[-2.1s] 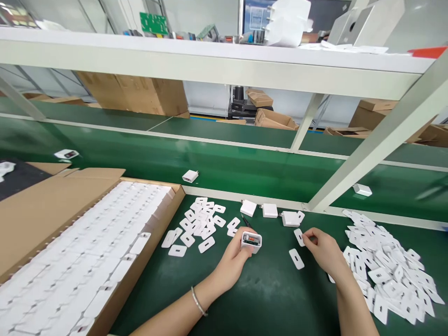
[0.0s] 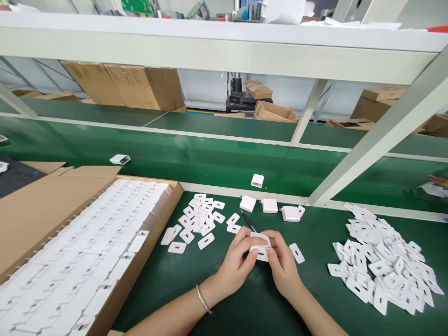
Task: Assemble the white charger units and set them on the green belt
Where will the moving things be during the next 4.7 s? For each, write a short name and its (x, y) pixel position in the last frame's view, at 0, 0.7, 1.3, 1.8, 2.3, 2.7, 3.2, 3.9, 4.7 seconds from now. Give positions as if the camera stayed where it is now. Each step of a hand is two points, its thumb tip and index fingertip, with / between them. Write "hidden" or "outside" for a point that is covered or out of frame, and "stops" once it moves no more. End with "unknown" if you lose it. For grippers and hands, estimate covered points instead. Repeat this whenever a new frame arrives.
white charger unit: (260, 245) (262, 239) (263, 240) (214, 219) (155, 207) (155, 214) hidden hidden hidden
white charger unit: (120, 160) (120, 160) (120, 160) (120, 160) (120, 160) (120, 160) (224, 171) (275, 268) (250, 238)
white slotted cover plate: (297, 253) (297, 253) (297, 253) (297, 253) (293, 248) (290, 245) (287, 238) (288, 233) (258, 245)
left hand: (257, 249)/(267, 244) (248, 234)/(256, 219) (245, 227)/(260, 218) (218, 224)/(210, 203) (158, 211)/(161, 203) (161, 213)/(159, 212) (226, 174)/(221, 162) (238, 245)/(253, 232) (248, 244)/(257, 235)
right hand: (266, 245)/(259, 239) (262, 244)/(263, 235) (261, 247)/(264, 230) (259, 244)/(265, 219) (282, 243)/(285, 249) (289, 241)/(295, 248) (287, 237)/(291, 240) (292, 234)/(290, 237) (265, 242)/(263, 240)

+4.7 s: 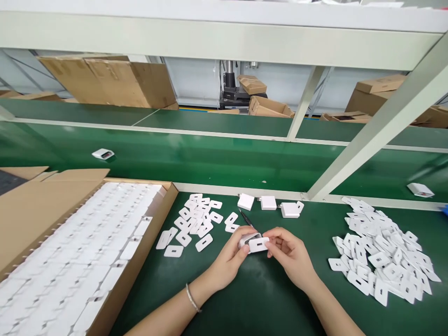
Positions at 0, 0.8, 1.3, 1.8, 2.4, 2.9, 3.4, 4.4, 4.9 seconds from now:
white charger unit: (249, 241) (251, 249) (244, 252) (248, 254) (249, 255) (249, 256) (250, 254) (122, 214) hidden
white slotted cover plate: (258, 245) (252, 255) (250, 254) (253, 248) (252, 249) (254, 251) (254, 250) hidden hidden
left hand: (248, 244)/(256, 233) (247, 248)/(260, 241) (249, 245)/(259, 236) (251, 245)/(261, 234) (252, 241)/(262, 240) (252, 243)/(262, 240) (236, 228)/(250, 218) (160, 200)/(160, 193) (185, 201)/(175, 191)
right hand: (266, 241)/(263, 239) (255, 245)/(251, 241) (255, 244)/(251, 235) (260, 236)/(253, 238) (256, 236)/(254, 241) (254, 242)/(252, 239) (260, 241)/(253, 233) (261, 237)/(259, 224) (311, 215)/(316, 204)

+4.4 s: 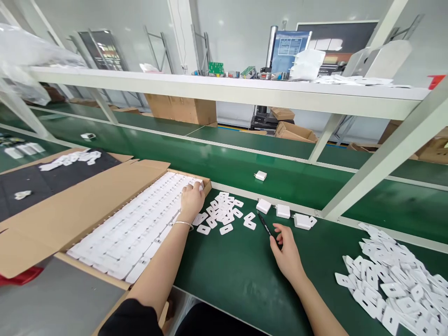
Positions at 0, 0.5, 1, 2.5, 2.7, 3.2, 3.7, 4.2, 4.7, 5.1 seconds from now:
white charger unit: (263, 205) (263, 205) (266, 210) (251, 220) (251, 221) (254, 224) (258, 230) (261, 235) stops
white slotted cover plate: hidden hidden hidden hidden hidden hidden (319, 230) (274, 226) (262, 237) (260, 238)
pile of white cover plates: (395, 282) (395, 282) (391, 286) hidden (348, 278) (350, 276) (351, 264) stops
left hand: (201, 191)/(201, 187) (218, 196)/(212, 187) (264, 216)/(269, 203) (256, 217)/(255, 215) (256, 218)/(255, 216) (258, 227)/(259, 220) (260, 233)/(265, 226) (261, 237)/(268, 231) (259, 235)/(268, 231) (258, 236)/(268, 233)
right hand: (273, 235)/(273, 226) (321, 229)/(328, 221) (436, 286)/(429, 285) unknown

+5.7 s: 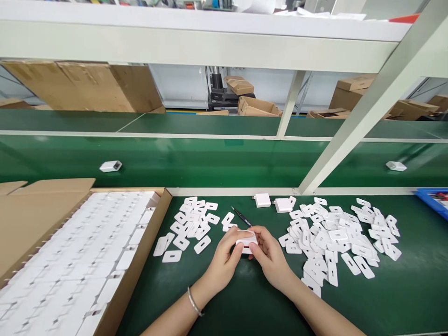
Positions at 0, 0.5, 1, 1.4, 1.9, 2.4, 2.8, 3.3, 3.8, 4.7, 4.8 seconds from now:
left hand: (242, 241)/(254, 236) (242, 242)/(253, 237) (241, 239)/(253, 238) (244, 239)/(255, 238) (245, 241)/(254, 235) (246, 239)/(256, 231) (247, 245)/(256, 236) (246, 250)/(260, 242) (236, 232)/(250, 223) (243, 240)/(248, 226) (240, 237)/(248, 227)

